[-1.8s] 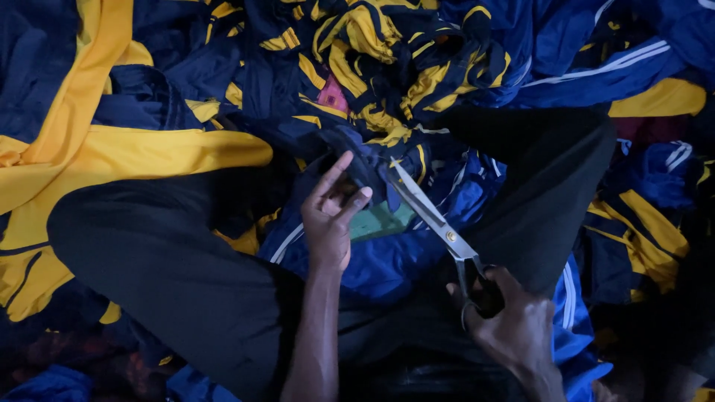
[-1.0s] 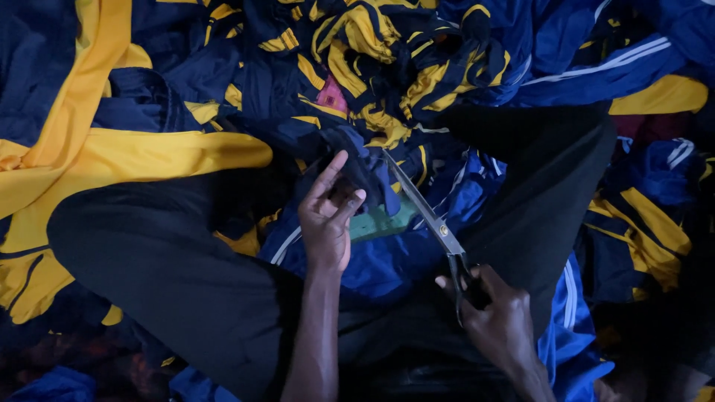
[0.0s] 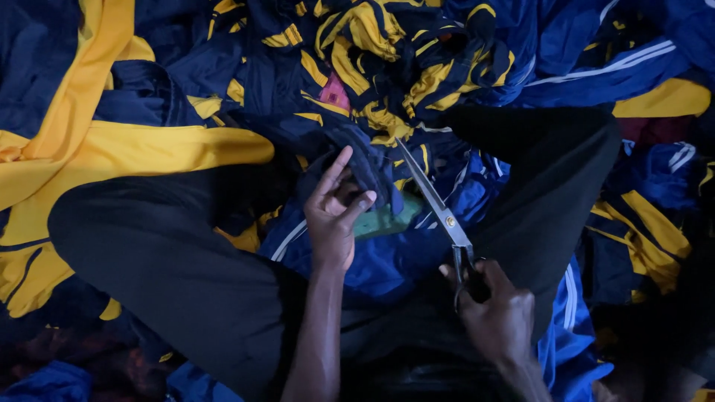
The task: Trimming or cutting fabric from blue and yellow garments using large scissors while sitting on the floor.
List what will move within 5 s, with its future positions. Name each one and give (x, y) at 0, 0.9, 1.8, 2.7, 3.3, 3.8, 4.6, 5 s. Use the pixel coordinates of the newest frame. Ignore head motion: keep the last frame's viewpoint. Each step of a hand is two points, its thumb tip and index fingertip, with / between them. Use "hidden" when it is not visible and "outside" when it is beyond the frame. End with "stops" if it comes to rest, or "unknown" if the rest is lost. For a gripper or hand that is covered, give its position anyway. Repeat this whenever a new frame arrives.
large metal scissors with black handles: (449, 222) (484, 171) (495, 157) (470, 158) (505, 210) (484, 240) (458, 256) (459, 258)
navy and yellow garment: (366, 168) (426, 190) (424, 215) (420, 218) (391, 208) (377, 200) (383, 197) (385, 197)
left hand: (376, 196)/(348, 150) (425, 209)/(422, 177) (453, 244)/(457, 218) (456, 253)/(456, 216) (370, 205)/(374, 203) (339, 194)/(333, 193) (360, 205)/(361, 197) (364, 207)/(368, 201)
right hand: (448, 281)/(464, 272) (447, 238)/(461, 231) (460, 218)/(463, 225) (466, 208)/(451, 221) (492, 273)/(507, 266) (488, 309)/(510, 298) (499, 321)/(509, 290) (505, 310)/(515, 294)

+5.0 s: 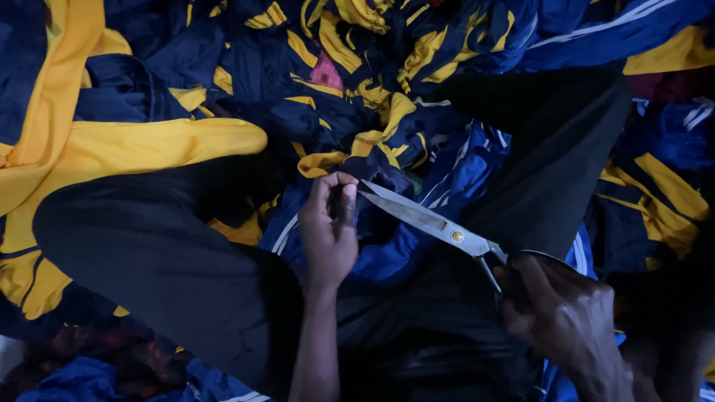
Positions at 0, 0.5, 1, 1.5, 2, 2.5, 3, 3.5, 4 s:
large metal scissors with black handles: (457, 237) (462, 221) (466, 218) (440, 235) (470, 213) (396, 151) (501, 112) (597, 111) (651, 97)
navy and yellow garment: (372, 179) (367, 182) (372, 176) (378, 169) (375, 176) (390, 182) (408, 190) (437, 206) (441, 201)
left hand: (351, 191)/(355, 184) (337, 187)/(337, 180) (344, 186)/(341, 187) (342, 188)/(344, 192) (345, 182)/(345, 190) (357, 194)/(357, 190) (407, 217)/(407, 206) (420, 246)/(402, 209) (369, 210)/(373, 190)
right hand: (506, 287)/(516, 270) (508, 282)/(510, 256) (510, 279)/(512, 255) (487, 290)/(493, 261) (501, 271)/(510, 248) (424, 221)/(425, 194) (463, 208)/(483, 180) (504, 196)/(536, 175) (538, 182)/(574, 168)

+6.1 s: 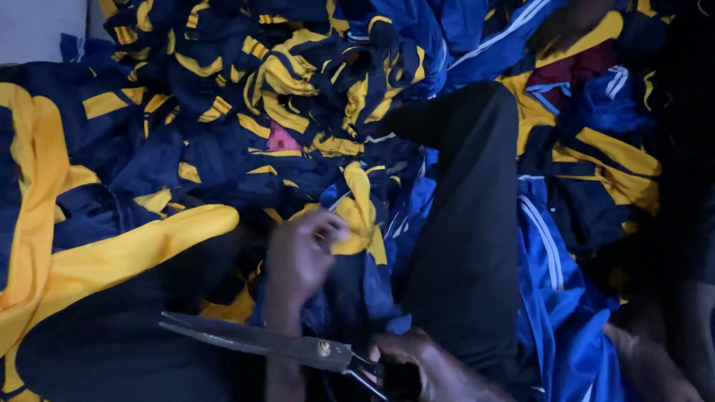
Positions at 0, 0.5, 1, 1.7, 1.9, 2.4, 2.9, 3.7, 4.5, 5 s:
large metal scissors with black handles: hidden hidden (329, 306) (402, 269) (388, 263) (387, 258) (398, 240) (404, 198) (405, 233) (401, 241)
navy and yellow garment: (357, 255) (358, 253) (357, 250) (341, 275) (338, 280) (337, 279) (339, 279) (287, 292) (325, 261) (333, 251)
left hand: (343, 236)/(350, 231) (336, 217)/(326, 201) (357, 240)/(344, 215) (300, 236)/(300, 233) (303, 239)/(306, 234) (304, 241)/(307, 229) (301, 248)/(286, 242) (220, 257)/(203, 251) (355, 286)/(355, 260) (326, 258)/(332, 258)

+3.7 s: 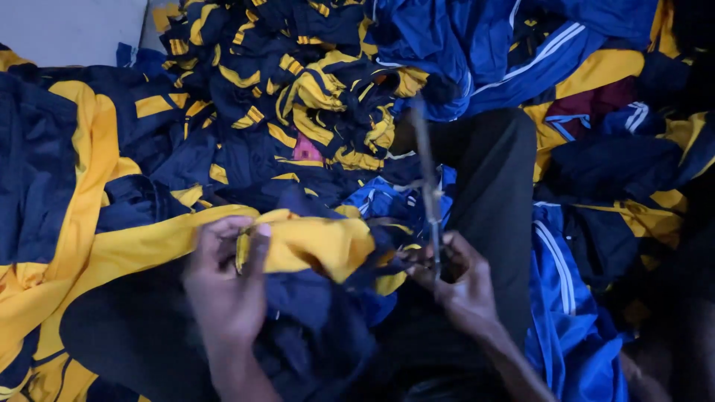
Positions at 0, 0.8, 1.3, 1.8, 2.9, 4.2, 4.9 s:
large metal scissors with black handles: (430, 199) (430, 231) (425, 237) (396, 313) (393, 295) (428, 288) (423, 317)
navy and yellow garment: (318, 274) (353, 251) (359, 245) (351, 241) (344, 237) stops
left hand: (265, 234)/(250, 228) (380, 275)/(381, 252) (352, 250)/(358, 252) (326, 244)/(333, 243) (338, 246)/(342, 243) (344, 251)/(339, 237) (343, 250)/(344, 242)
right hand: (408, 270)/(425, 256) (427, 297)/(434, 281) (431, 298)/(441, 279) (439, 357)/(438, 385) (415, 332)/(426, 359) (451, 338)/(451, 355) (467, 339)/(469, 387)

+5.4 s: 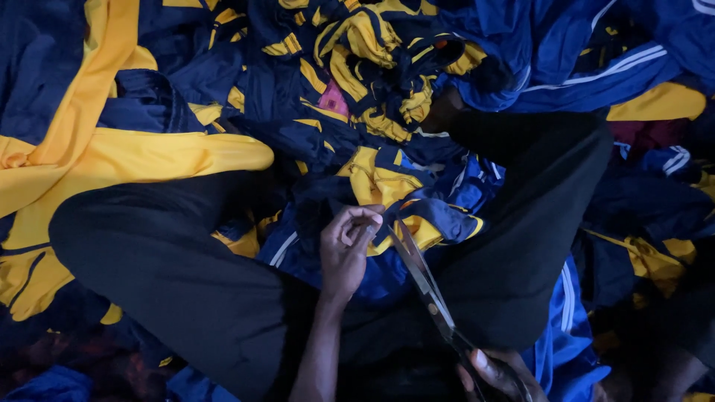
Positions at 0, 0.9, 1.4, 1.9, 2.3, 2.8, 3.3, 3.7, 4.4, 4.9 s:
large metal scissors with black handles: (437, 309) (444, 287) (452, 288) (443, 299) (426, 305) (421, 291) (469, 260) (471, 215) (615, 172) (670, 107)
navy and yellow garment: (382, 205) (382, 205) (383, 205) (384, 206) (382, 207) (383, 206) (382, 208) (396, 223) (459, 259) (469, 202)
left hand: (379, 221)/(380, 217) (396, 231)/(393, 220) (372, 217)/(375, 213) (378, 221)/(379, 214) (378, 221)/(380, 214) (379, 224)/(382, 220) (402, 236)/(390, 214) (392, 236)/(407, 223) (435, 258)/(412, 207) (388, 217)/(392, 215)
right hand: (472, 343)/(467, 387) (460, 333)/(470, 365) (482, 348)/(471, 362) (484, 354)/(465, 374) (456, 351)/(454, 369) (432, 334)/(443, 365) (460, 320)/(476, 347) (435, 276)/(476, 248) (528, 255)/(564, 269) (582, 180)/(637, 189)

